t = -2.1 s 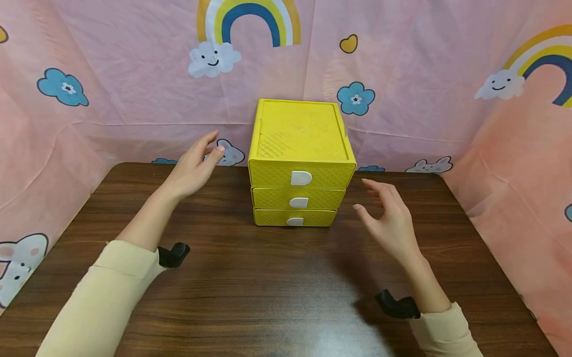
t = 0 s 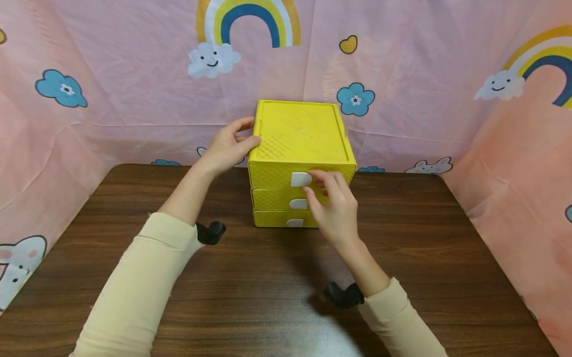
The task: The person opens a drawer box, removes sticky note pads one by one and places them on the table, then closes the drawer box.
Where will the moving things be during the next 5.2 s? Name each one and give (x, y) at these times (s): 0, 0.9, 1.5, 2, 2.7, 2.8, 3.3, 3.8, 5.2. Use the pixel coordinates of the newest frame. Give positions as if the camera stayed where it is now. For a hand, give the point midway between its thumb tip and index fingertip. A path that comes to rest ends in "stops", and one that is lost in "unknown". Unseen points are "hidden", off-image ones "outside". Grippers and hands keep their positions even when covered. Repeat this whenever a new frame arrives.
yellow plastic drawer with white handle: (301, 177) (301, 176) (301, 178) (301, 179) (301, 182) (301, 183) (302, 187) (302, 191) (302, 200)
right hand: (298, 181) (295, 176) (296, 176) (296, 180) (296, 189) (296, 190) (298, 195) (299, 204) (300, 221)

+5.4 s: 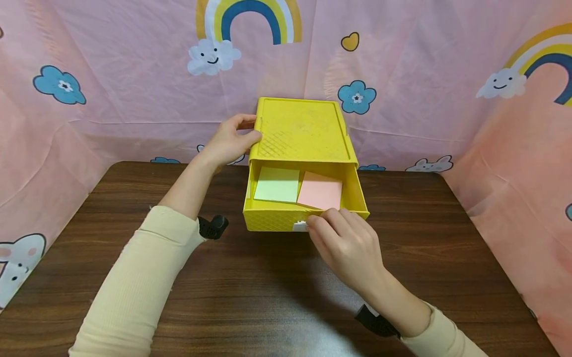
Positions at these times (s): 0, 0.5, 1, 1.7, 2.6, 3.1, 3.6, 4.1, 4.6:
yellow plastic drawer with white handle: (304, 200) (306, 203) (306, 206) (306, 211) (307, 215) (306, 218) stops
right hand: (302, 221) (305, 228) (305, 234) (307, 244) (307, 254) (305, 262) (306, 265) stops

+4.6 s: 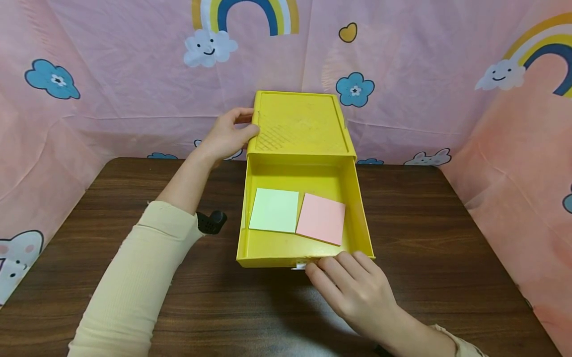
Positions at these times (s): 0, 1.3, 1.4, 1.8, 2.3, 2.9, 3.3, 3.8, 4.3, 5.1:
right hand: (304, 263) (311, 263) (309, 264) (308, 265) (305, 256) (296, 246) (287, 229) (271, 215) (260, 208) (249, 211)

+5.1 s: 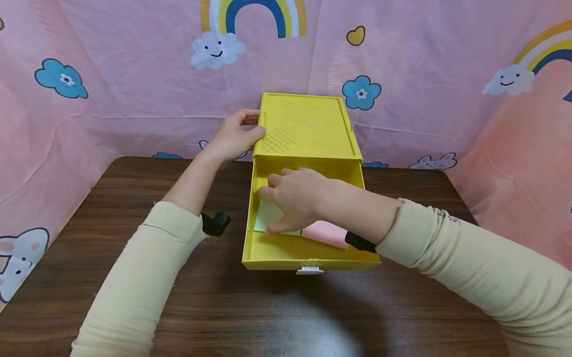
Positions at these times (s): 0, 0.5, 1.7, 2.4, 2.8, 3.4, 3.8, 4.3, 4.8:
light green sticky note pad: (278, 213) (277, 214) (279, 211) (286, 203) (294, 199) (309, 193) (320, 187) (341, 182) (362, 177)
right hand: (255, 213) (254, 212) (255, 214) (259, 206) (268, 203) (283, 197) (293, 191) (312, 184) (333, 179)

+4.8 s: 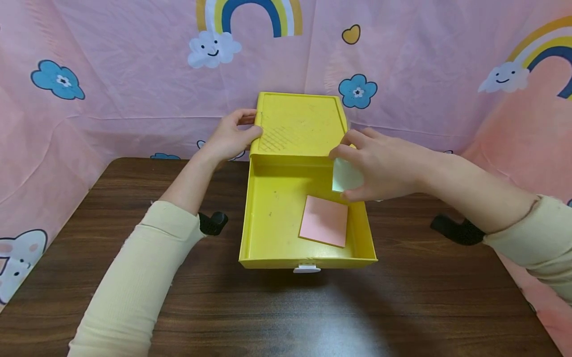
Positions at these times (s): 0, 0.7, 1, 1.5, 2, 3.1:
light green sticky note pad: (357, 176) (382, 178) (385, 179) (385, 186) (380, 195) hidden
right hand: (328, 178) (353, 180) (357, 182) (360, 187) (354, 196) (344, 216)

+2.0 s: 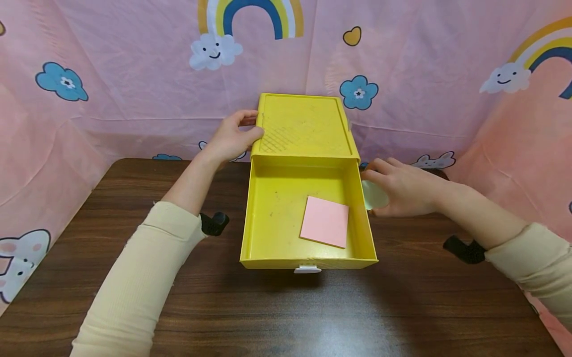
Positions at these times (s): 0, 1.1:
right hand: (355, 196) (345, 217)

